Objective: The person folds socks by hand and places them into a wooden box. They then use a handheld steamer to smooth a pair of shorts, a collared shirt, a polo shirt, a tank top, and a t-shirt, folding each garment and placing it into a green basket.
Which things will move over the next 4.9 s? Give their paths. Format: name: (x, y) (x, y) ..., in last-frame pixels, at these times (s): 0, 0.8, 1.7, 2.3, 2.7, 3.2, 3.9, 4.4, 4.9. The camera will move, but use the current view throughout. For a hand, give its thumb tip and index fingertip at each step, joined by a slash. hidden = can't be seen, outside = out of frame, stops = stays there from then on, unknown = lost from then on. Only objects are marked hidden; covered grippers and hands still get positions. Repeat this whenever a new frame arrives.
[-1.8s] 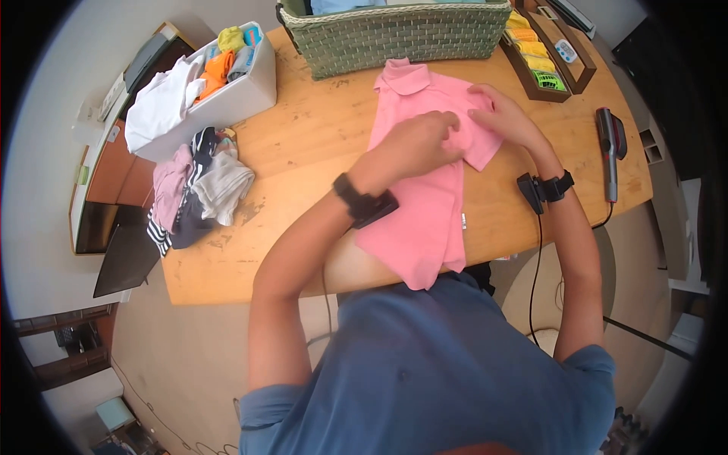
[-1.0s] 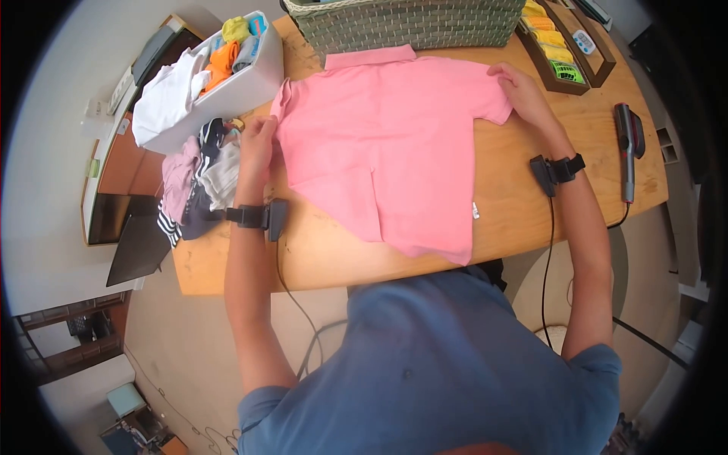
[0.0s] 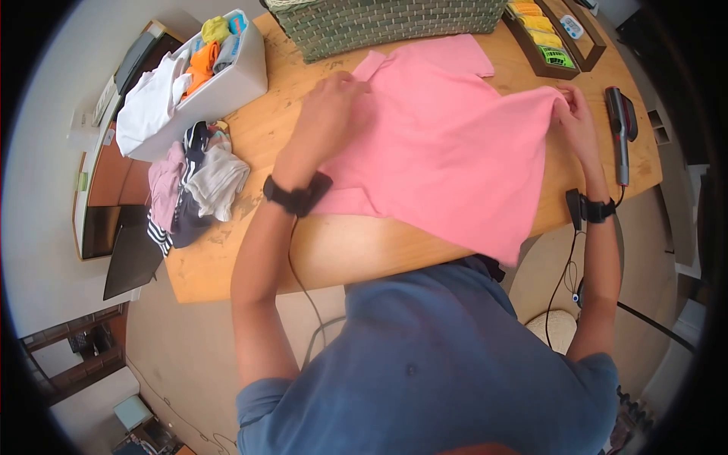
pink polo shirt: (444, 148) (450, 171) (450, 170) (442, 170) stops
gray and red handheld steamer: (620, 129) (620, 129) (620, 129) (626, 129) (524, 109) (408, 75) (567, 130) (441, 204) (535, 206)
left hand: (370, 112)/(367, 91) (387, 131)/(391, 102) (382, 127)/(365, 83) (365, 157)/(355, 113) (354, 155)/(347, 119) stops
right hand: (556, 100)/(554, 88) (534, 111)/(536, 83) (560, 179)/(563, 161) (620, 158)/(625, 154) (564, 179)/(548, 159) (433, 117)/(424, 100) (563, 170)/(564, 161) (471, 262)/(461, 230) (531, 270)/(531, 242)

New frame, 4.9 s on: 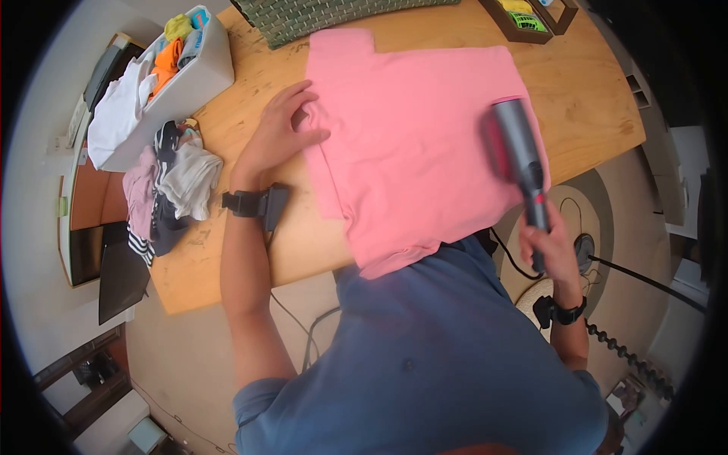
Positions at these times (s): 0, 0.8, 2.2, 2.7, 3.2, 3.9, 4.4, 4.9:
pink polo shirt: (419, 146) (419, 146) (429, 144) (467, 156) (442, 135) (431, 129) stops
gray and red handheld steamer: (523, 165) (591, 127) (589, 107) (589, 107) (589, 107) (580, 101) (515, 83) (350, 45)
left hand: (323, 134)/(314, 101) (327, 130)/(323, 98) (345, 281)/(341, 281) unknown
right hand: (526, 232)/(522, 204) (588, 171)/(592, 161) (601, 165)/(595, 144) unknown

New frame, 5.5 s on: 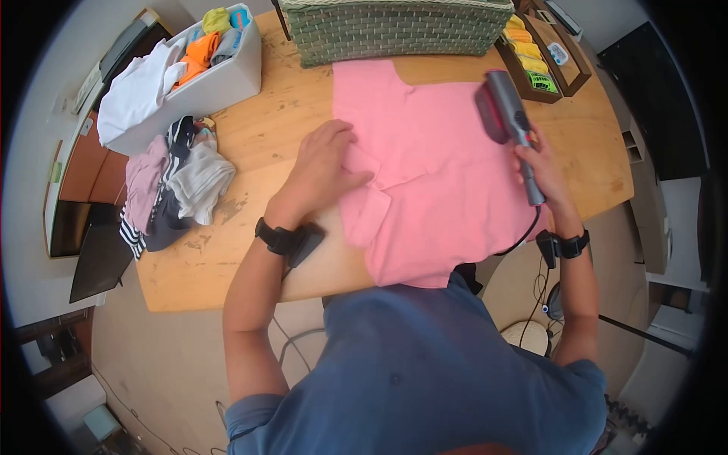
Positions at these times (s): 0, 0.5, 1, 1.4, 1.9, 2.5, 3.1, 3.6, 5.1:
pink polo shirt: (438, 173) (438, 173) (438, 173) (438, 173) (438, 173) (442, 175) (445, 169) (439, 160) (425, 128)
gray and red handheld steamer: (511, 123) (454, 215) (558, 207) (468, 266) (587, 183) (582, 170) stops
left hand: (365, 174)/(353, 139) (363, 174)/(355, 139) (365, 174)/(355, 138) (365, 174)/(355, 139) (391, 196)/(394, 164) (399, 311)/(406, 300) (422, 293)/(447, 245) (407, 229)/(411, 222) (337, 79)/(334, 88)
right hand: (518, 147)/(523, 119) (482, 254)/(473, 201) (553, 239)/(567, 207) (488, 302)/(481, 248) (582, 207)/(599, 182) (466, 280)/(457, 271) (471, 227)/(464, 215) (500, 229)/(490, 218) (517, 102)/(515, 95)

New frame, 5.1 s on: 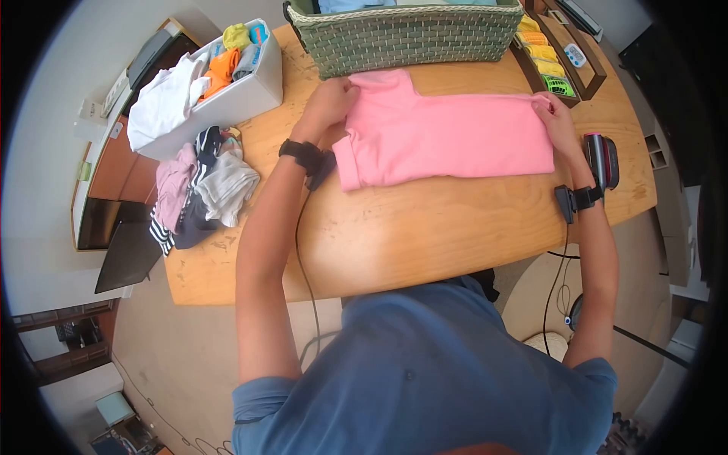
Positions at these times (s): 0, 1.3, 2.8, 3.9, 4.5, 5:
pink polo shirt: (444, 136) (437, 144) (358, 134) (414, 136) (418, 137) (367, 35)
left hand: (353, 91)/(352, 99) (397, 128)/(399, 115) (279, 101)/(277, 92) (369, 170)/(374, 139) (372, 135)/(380, 107) (280, 78)/(270, 60)
right hand: (533, 107)/(531, 100) (428, 113)/(411, 96) (388, 148)/(375, 133) (451, 135)/(448, 109) (406, 114)/(385, 81) outside

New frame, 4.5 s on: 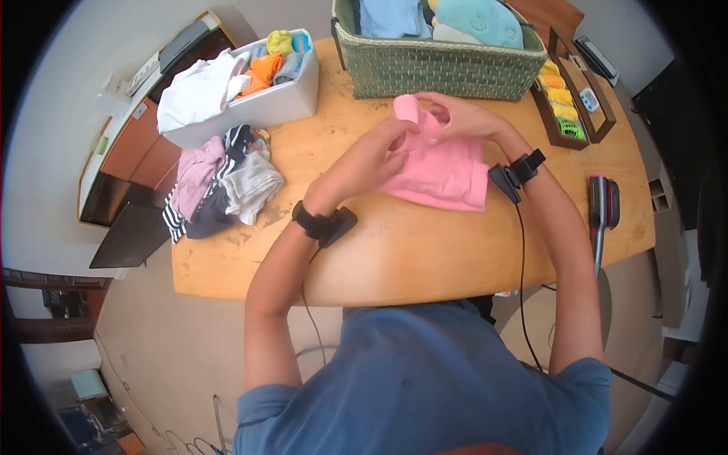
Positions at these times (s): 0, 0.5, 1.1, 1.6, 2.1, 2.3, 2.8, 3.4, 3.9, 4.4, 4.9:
pink polo shirt: (438, 165) (406, 63) (390, 12) stops
lilac tank top with ice cream print: (198, 173) (198, 173) (198, 173) (203, 165) (264, 134) (395, 212) (432, 203) (459, 173) (476, 125) (490, 86) (446, 212)
left hand: (401, 157)/(411, 132) (329, 91)/(321, 73) (344, 127)/(342, 119) (211, 171)/(194, 160) (244, 133)/(251, 126) (411, 163)/(411, 163) (421, 179)/(419, 174) (432, 129)/(445, 113) (379, 53)/(397, 31) outside (392, 250)/(396, 237)
right hand: (432, 142)/(416, 109) (410, 31)/(398, 20) outside (416, 184)/(411, 184) (408, 187)/(397, 170) (404, 192)/(397, 158) (463, 168)/(444, 161) (515, 154)/(505, 139) (575, 82)/(565, 68) (606, 27)/(600, 24) (542, 256)/(537, 238)

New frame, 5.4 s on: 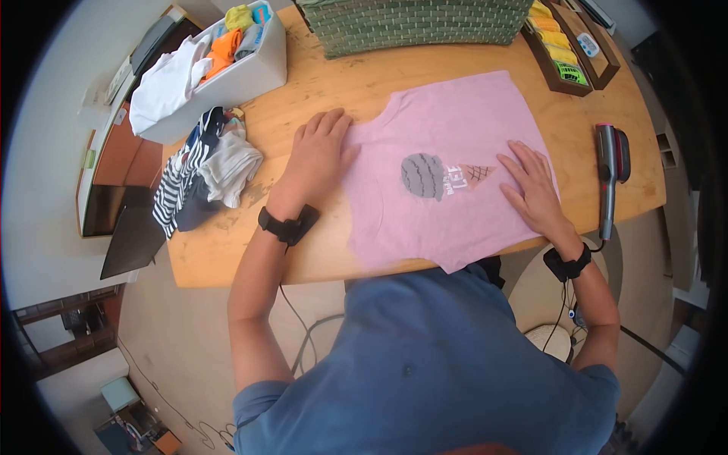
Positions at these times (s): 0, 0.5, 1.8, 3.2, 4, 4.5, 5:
gray and red handheld steamer: (610, 171) (610, 171) (548, 141) (573, 193) (591, 238) (606, 155) (608, 164)
lilac tank top with ice cream print: (446, 171) (466, 167) (463, 166) (463, 166) (463, 166) (463, 166) (465, 174)
left hand: (355, 148)/(348, 120) (387, 158)/(381, 118) (353, 111)/(346, 108) (352, 112)/(346, 109) (352, 111)/(346, 108) (424, 242)/(432, 221) (442, 267)/(451, 249)
right hand: (506, 189)/(503, 157) (526, 146)/(519, 118) (577, 191)/(558, 175) (567, 218)/(565, 213) (581, 268)/(579, 261) (602, 187)/(613, 171) (566, 244)/(567, 237)

